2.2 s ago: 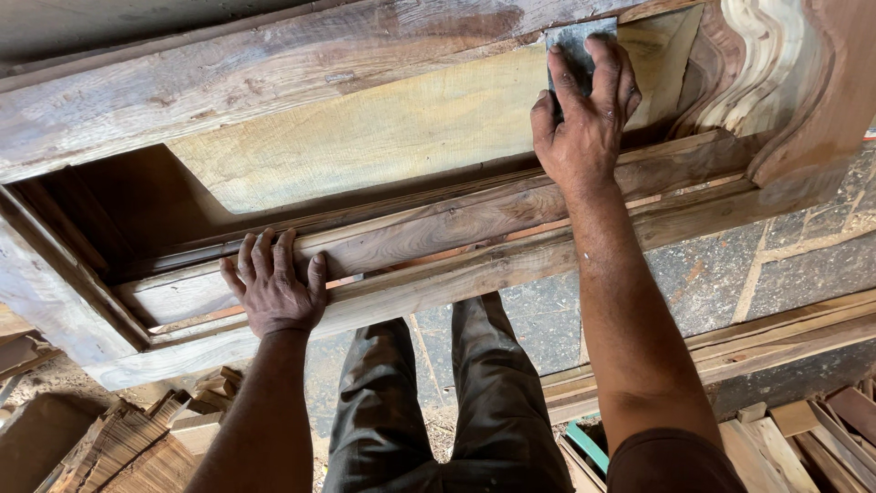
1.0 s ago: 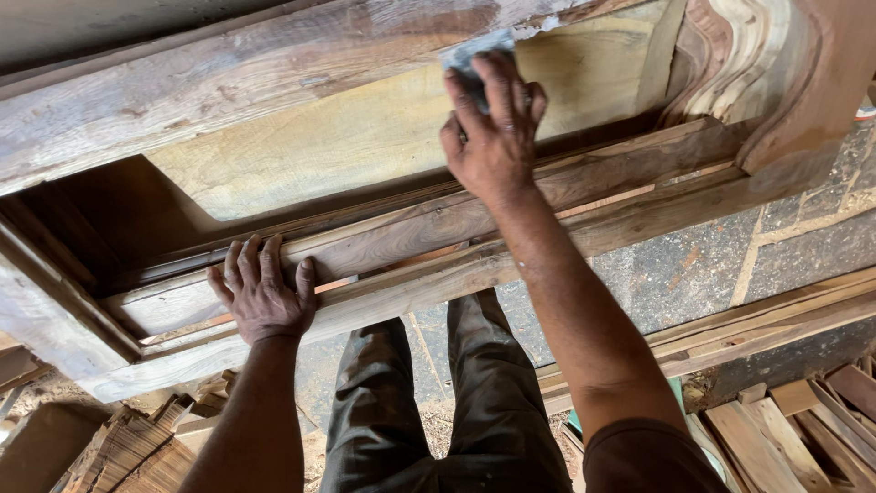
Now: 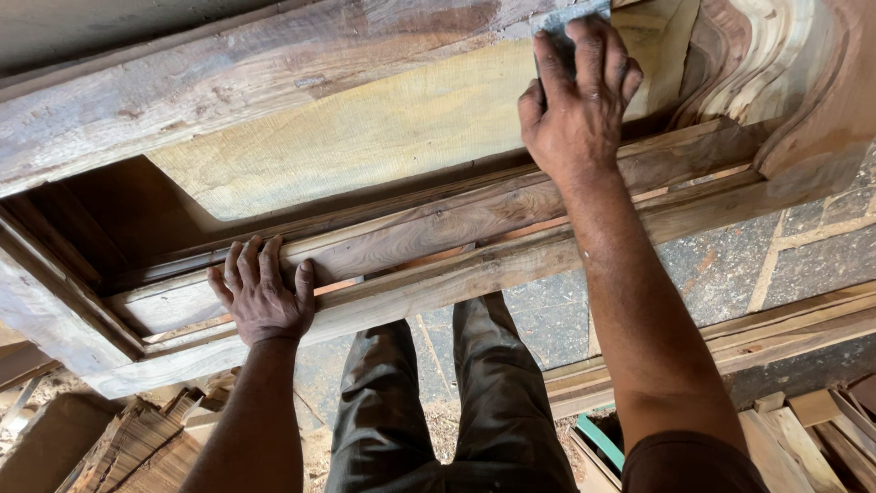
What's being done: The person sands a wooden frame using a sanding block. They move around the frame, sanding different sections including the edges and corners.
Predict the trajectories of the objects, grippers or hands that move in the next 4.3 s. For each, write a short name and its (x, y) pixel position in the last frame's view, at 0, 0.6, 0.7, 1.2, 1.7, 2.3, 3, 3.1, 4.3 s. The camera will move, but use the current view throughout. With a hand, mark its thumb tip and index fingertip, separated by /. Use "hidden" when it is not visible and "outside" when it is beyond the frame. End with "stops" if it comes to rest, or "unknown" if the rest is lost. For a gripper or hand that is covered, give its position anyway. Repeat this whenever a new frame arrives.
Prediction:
flat grey sanding block (scraper-like plate): (572, 49) (581, 66) (526, 78) (473, 44) (419, 68) (549, 58) (524, 60) (525, 60) (567, 53)
right hand: (541, 92)/(541, 48) (573, 90)/(607, 51) (531, 89)/(565, 56) (482, 55)/(501, 40) (425, 77)/(452, 58) (496, 84)/(518, 38) (483, 96)/(493, 48) (487, 99)/(494, 52) (541, 103)/(540, 57)

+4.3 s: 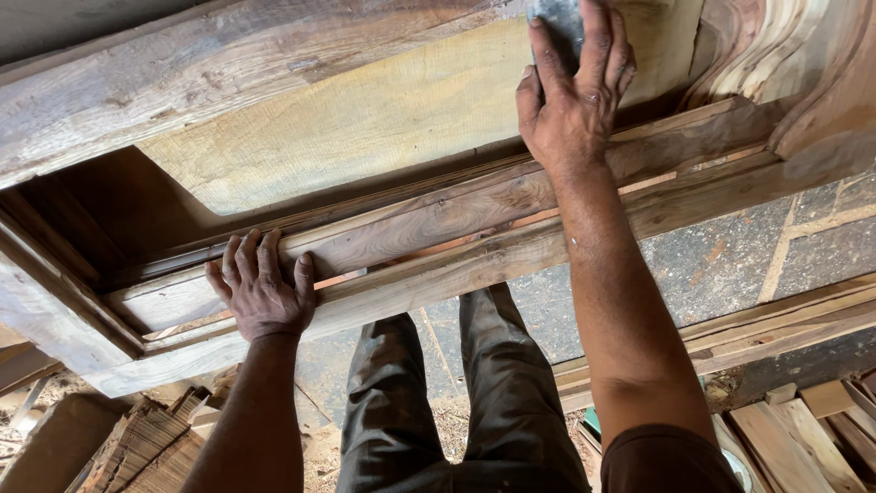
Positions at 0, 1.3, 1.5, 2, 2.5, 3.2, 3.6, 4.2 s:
flat grey sanding block (scraper-like plate): (564, 30) (637, 34) (534, 68) (449, 35) (447, 47) (435, 40) (475, 55) (521, 39)
right hand: (539, 85)/(536, 36) (605, 44)/outside (547, 79)/(557, 64) (474, 28)/(473, 30) (464, 56)/(460, 55) (441, 23)/(458, 26) (434, 68)/(465, 56) (473, 71)/(489, 33)

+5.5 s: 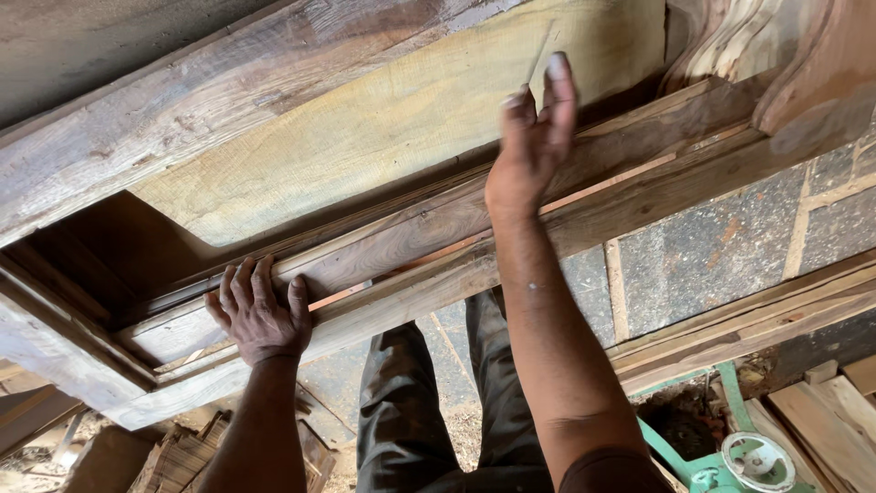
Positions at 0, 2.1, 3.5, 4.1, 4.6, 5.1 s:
flat grey sanding block (scraper-like plate): (538, 62) hidden (557, 51) (556, 65) (562, 22) outside
left hand: (301, 273)/(269, 252) (291, 246)/(269, 243) (300, 248)/(273, 234) (345, 246)/(314, 223) (339, 242)/(310, 223) (339, 241)/(309, 222)
right hand: (520, 95)/(569, 52) (559, 5)/(510, 17) (594, 69)/(548, 61) (524, 102)/(537, 56) (527, 63)/(545, 13) (651, 0)/outside

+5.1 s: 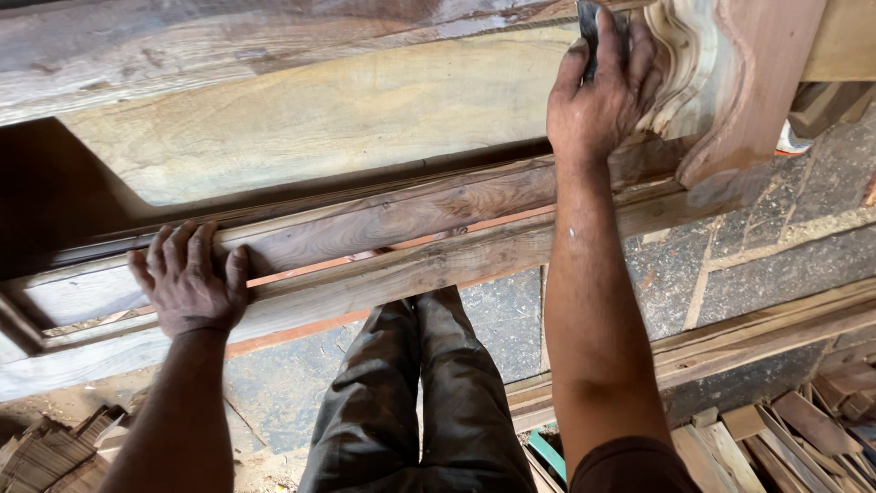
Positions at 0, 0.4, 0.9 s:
flat grey sanding block (scraper-like plate): (597, 37) outside (330, 231)
right hand: (580, 55)/(601, 18) (502, 6)/outside (333, 233)/(329, 202)

